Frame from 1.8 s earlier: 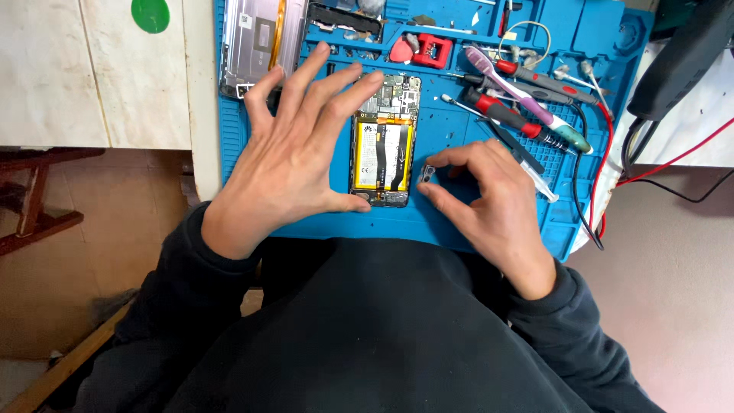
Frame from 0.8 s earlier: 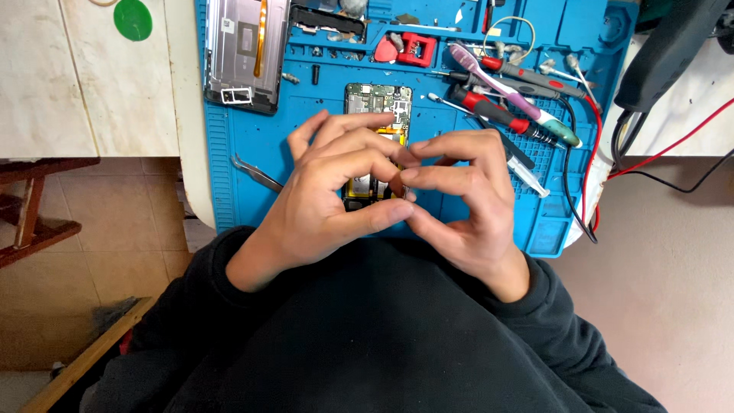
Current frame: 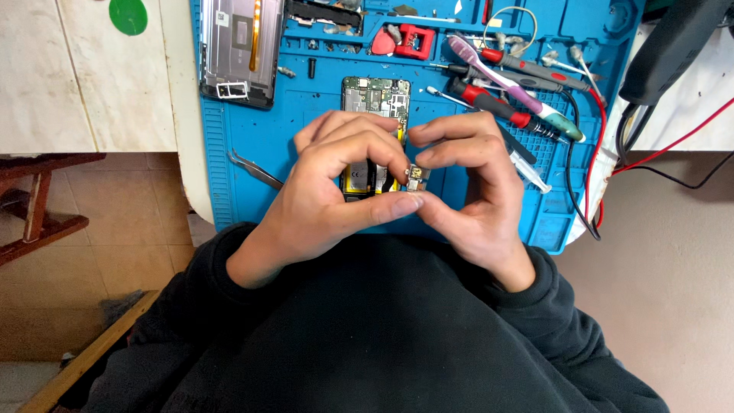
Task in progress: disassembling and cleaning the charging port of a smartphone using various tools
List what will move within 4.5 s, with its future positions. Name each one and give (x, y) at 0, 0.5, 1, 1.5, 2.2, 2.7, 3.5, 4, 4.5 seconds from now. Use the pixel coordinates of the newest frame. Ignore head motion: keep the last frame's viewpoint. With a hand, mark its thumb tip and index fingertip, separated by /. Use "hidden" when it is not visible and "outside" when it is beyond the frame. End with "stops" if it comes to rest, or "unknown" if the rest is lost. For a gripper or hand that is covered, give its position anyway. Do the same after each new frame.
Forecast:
small charging port board: (416, 178) (414, 175) (423, 177) (418, 162) (398, 198) (405, 202) stops
clear syringe with needle: (526, 170) (526, 170) (520, 167) (517, 166) (517, 212) (515, 219) (511, 218) (510, 211) (510, 206)
left hand: (416, 204)/(402, 182) (415, 190)/(413, 155) (429, 196)/(422, 166) (425, 180)/(415, 149) (406, 227)/(389, 178) (411, 232)/(396, 181) (411, 233)/(400, 185) (410, 231)/(399, 184) (409, 226)/(399, 180)
right hand: (412, 194)/(427, 161) (414, 191)/(429, 162) (441, 185)/(461, 161) (512, 177)/(537, 169) (559, 212)/(551, 203) (560, 215)/(547, 210) (554, 212)/(546, 204) (555, 203)/(550, 195) (552, 206)/(547, 195)

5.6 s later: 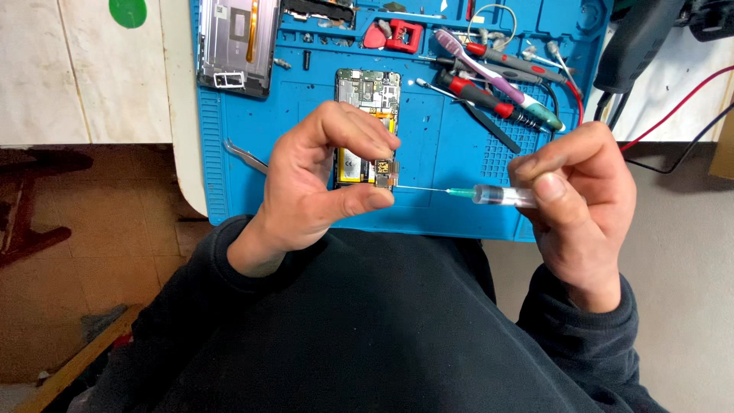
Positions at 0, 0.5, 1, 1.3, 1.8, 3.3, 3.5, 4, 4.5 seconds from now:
small charging port board: (385, 173) (388, 177) (387, 176) (388, 178) (386, 179) (388, 170) (384, 162) (407, 157) (409, 162)
clear syringe with needle: (500, 195) (505, 201) (507, 195) (508, 190) (504, 187) (513, 171) (488, 156) (473, 175) (473, 175)
pink and white toothbrush: (498, 79) (498, 79) (498, 79) (498, 79) (498, 79) (498, 79) (498, 79) (498, 79) (513, 166)
left hand: (388, 198)/(373, 155) (387, 202)/(377, 157) (387, 201)/(376, 157) (386, 203)/(378, 159) (388, 202)/(379, 161) (389, 194)/(376, 154) (391, 185)/(373, 146) (413, 178)/(402, 143) (415, 184)/(405, 146)
right hand: (543, 177)/(535, 171) (545, 175)/(543, 160) (545, 171)/(544, 156) (549, 168)/(547, 155) (546, 165)/(548, 152) (541, 158)/(549, 146) (479, 159)/(496, 152) (520, 119)/(548, 103) (547, 165)/(518, 166)

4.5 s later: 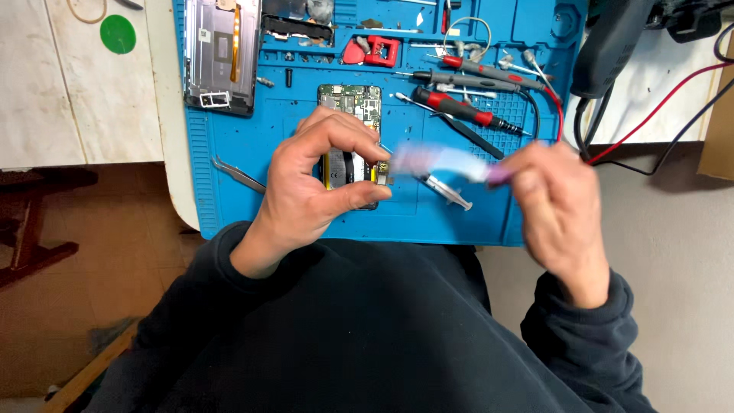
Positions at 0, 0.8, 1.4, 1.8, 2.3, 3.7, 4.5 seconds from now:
small charging port board: (382, 173) (359, 172) (353, 167) (346, 166) (343, 165) (343, 167) (346, 179)
pink and white toothbrush: (487, 173) (447, 192) (466, 178) (457, 178) (441, 183) (442, 180) (448, 182)
left hand: (388, 195)/(377, 159) (372, 196)/(362, 159) (360, 187)/(348, 154) (343, 190)/(341, 155) (338, 189)/(345, 153) (338, 192)/(341, 156) (330, 193)/(361, 178)
right hand: (519, 172)/(496, 173) (475, 190)/(466, 186) (493, 185)/(479, 181) (478, 189)/(468, 182) (459, 196)/(444, 191) (459, 194)/(446, 191) (474, 184)/(461, 185)

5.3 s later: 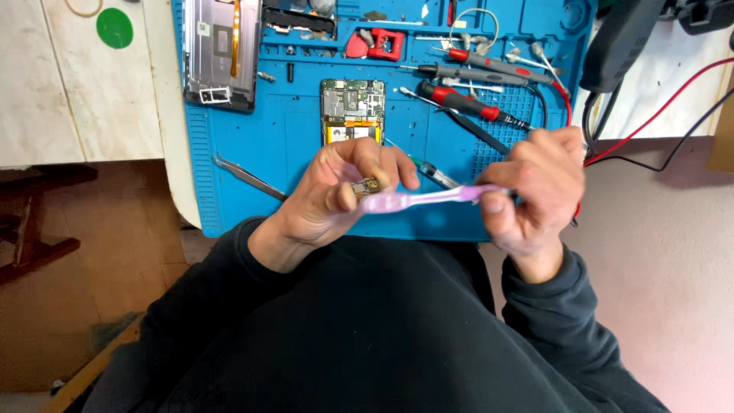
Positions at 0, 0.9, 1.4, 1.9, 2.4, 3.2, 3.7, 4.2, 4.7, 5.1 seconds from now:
small charging port board: (365, 187) (366, 191) (362, 177) (350, 155) (371, 151) (381, 155) (385, 157) (398, 155) (399, 155) (394, 165)
pink and white toothbrush: (464, 194) (450, 203) (465, 182) (457, 144) (414, 147) stops
white cotton swab with fluffy tip: (470, 85) (470, 85) (470, 85) (470, 85) (471, 86) (471, 88) (482, 75) (486, 93) (467, 124) (424, 159)
left hand: (346, 197)/(376, 188) (346, 201)/(372, 190) (355, 201)/(364, 167) (356, 174)/(343, 143) (375, 169)/(362, 139) (386, 172)/(374, 143) (393, 171)/(383, 143) (401, 172)/(393, 143) (405, 175)/(397, 141) (399, 187)/(391, 149)
right hand: (494, 195)/(484, 186) (487, 199)/(474, 185) (503, 182)/(495, 179) (477, 149)/(490, 160) (495, 96)/(502, 87) (484, 96)/(494, 96) (484, 99)/(502, 36) (477, 101)/(480, 106) (484, 120)/(477, 129) (435, 163)/(437, 156)

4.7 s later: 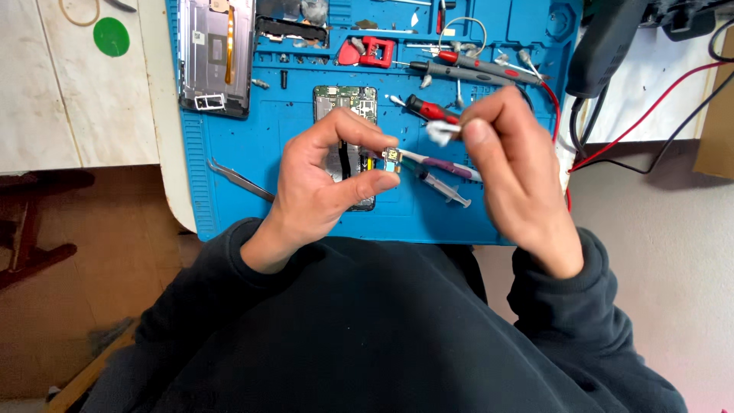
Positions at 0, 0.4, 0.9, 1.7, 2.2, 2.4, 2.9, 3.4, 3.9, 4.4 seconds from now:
small charging port board: (390, 159) (385, 169) (382, 171) (383, 162) (382, 162) (380, 166) (382, 168) (377, 165) (380, 169) (376, 176)
white cotton swab with fluffy tip: (454, 130) (412, 164) (402, 161) (395, 166) (395, 167) (395, 171) (392, 173) (384, 173) (391, 174) (392, 169)
left hand: (396, 179)/(388, 146) (390, 191)/(382, 154) (387, 190)/(380, 156) (386, 184)/(378, 149) (384, 185)/(374, 149) (385, 189)/(372, 153) (386, 191)/(377, 157) (382, 186)/(372, 152) (383, 194)/(372, 159) (381, 196)/(372, 161)
right hand: (472, 125)/(466, 134) (425, 167)/(427, 160) (419, 164)/(425, 161) (416, 165)/(421, 162) (414, 173)/(421, 166) (416, 173)/(420, 172) (408, 172)/(423, 192) (395, 193)/(407, 177) (400, 185)/(410, 171) (401, 177)/(415, 166)

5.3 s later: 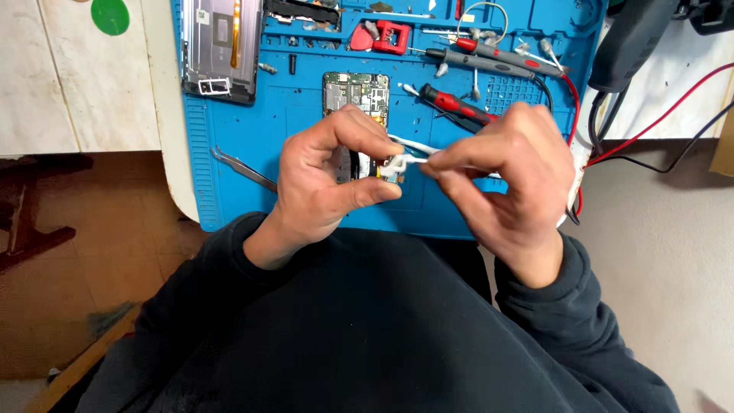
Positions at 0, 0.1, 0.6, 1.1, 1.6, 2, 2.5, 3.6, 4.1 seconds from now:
small charging port board: (392, 170) (391, 169) (393, 170) (393, 171) (382, 163) stops
white cotton swab with fluffy tip: (415, 161) (413, 162) (410, 166) (413, 163) (408, 158) (407, 160) (407, 166) (410, 158) (405, 178)
left hand: (395, 192)/(387, 154) (394, 191)/(386, 152) (396, 191)/(388, 152) (395, 192)/(386, 158) (383, 183)/(372, 150) (382, 183)/(376, 152) stops
right hand: (427, 151)/(439, 156) (420, 160)/(436, 158) (427, 162)/(433, 171) (433, 152)/(425, 178) (423, 161)/(424, 163) (413, 169)/(426, 158) (413, 171)/(431, 170) (420, 163)/(427, 169) (418, 178)/(428, 184)

